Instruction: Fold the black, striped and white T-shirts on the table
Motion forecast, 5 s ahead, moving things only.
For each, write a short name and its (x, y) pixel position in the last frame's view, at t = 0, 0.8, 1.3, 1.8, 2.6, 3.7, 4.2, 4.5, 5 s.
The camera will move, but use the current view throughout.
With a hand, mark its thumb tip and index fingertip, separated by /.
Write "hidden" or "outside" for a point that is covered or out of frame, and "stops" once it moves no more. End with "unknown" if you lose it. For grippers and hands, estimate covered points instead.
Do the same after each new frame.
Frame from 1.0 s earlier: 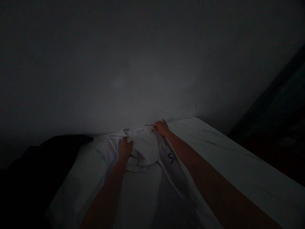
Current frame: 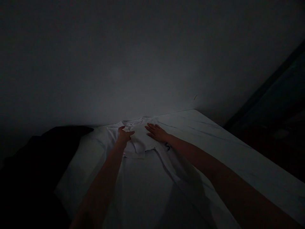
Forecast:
white T-shirt: (145, 178) (147, 186) (151, 200) (150, 202) (148, 200) (147, 199) (151, 200) (150, 207) (139, 188)
right hand: (147, 134)/(145, 127) (147, 134)/(146, 127) (177, 173)/(172, 169) outside/(223, 221) (179, 194)/(172, 173) outside outside outside (147, 137)/(145, 130)

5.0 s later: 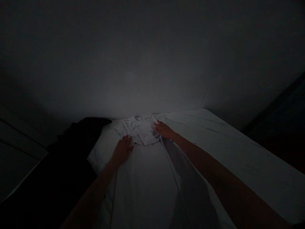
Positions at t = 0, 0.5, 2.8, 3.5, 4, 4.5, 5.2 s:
white T-shirt: (145, 169) (146, 166) (146, 155) (146, 157) (147, 155) (148, 150) (149, 152)
left hand: (132, 146)/(131, 137) (133, 147)/(134, 138) (121, 131)/(122, 133) (119, 134)/(117, 132) (134, 139)/(132, 131) (139, 153)/(141, 143) (116, 180)/(113, 181)
right hand: (154, 129)/(153, 124) (148, 130)/(149, 123) (162, 123)/(164, 125) (165, 124)/(167, 123) (152, 133)/(153, 126) (141, 151)/(140, 142) (188, 162)/(190, 166)

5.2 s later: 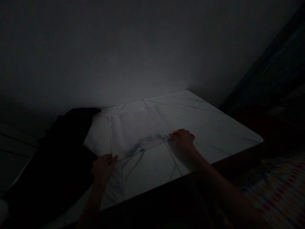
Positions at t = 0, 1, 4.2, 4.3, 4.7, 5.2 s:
white T-shirt: (139, 130) (138, 131) (182, 103) stops
black T-shirt: (57, 165) (57, 165) (76, 166) (87, 165) (129, 165) (131, 164)
left hand: (113, 156)/(111, 158) (114, 139)/(111, 134) (96, 149)/(100, 148) (114, 153)/(118, 152) (175, 169)/(176, 162) unknown
right hand: (171, 133)/(173, 135) (158, 119)/(161, 118) unknown

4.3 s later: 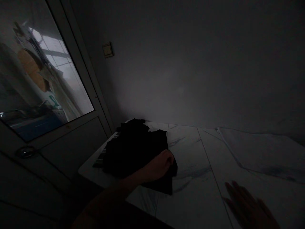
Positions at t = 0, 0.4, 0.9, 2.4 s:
black T-shirt: (145, 159) (174, 183) (175, 184) (181, 152)
left hand: (166, 163)/(171, 164) outside/(241, 228) unknown
right hand: (238, 213)/(223, 195) (233, 203)/(224, 189) (192, 156)/(189, 152) (204, 127)/(207, 127)

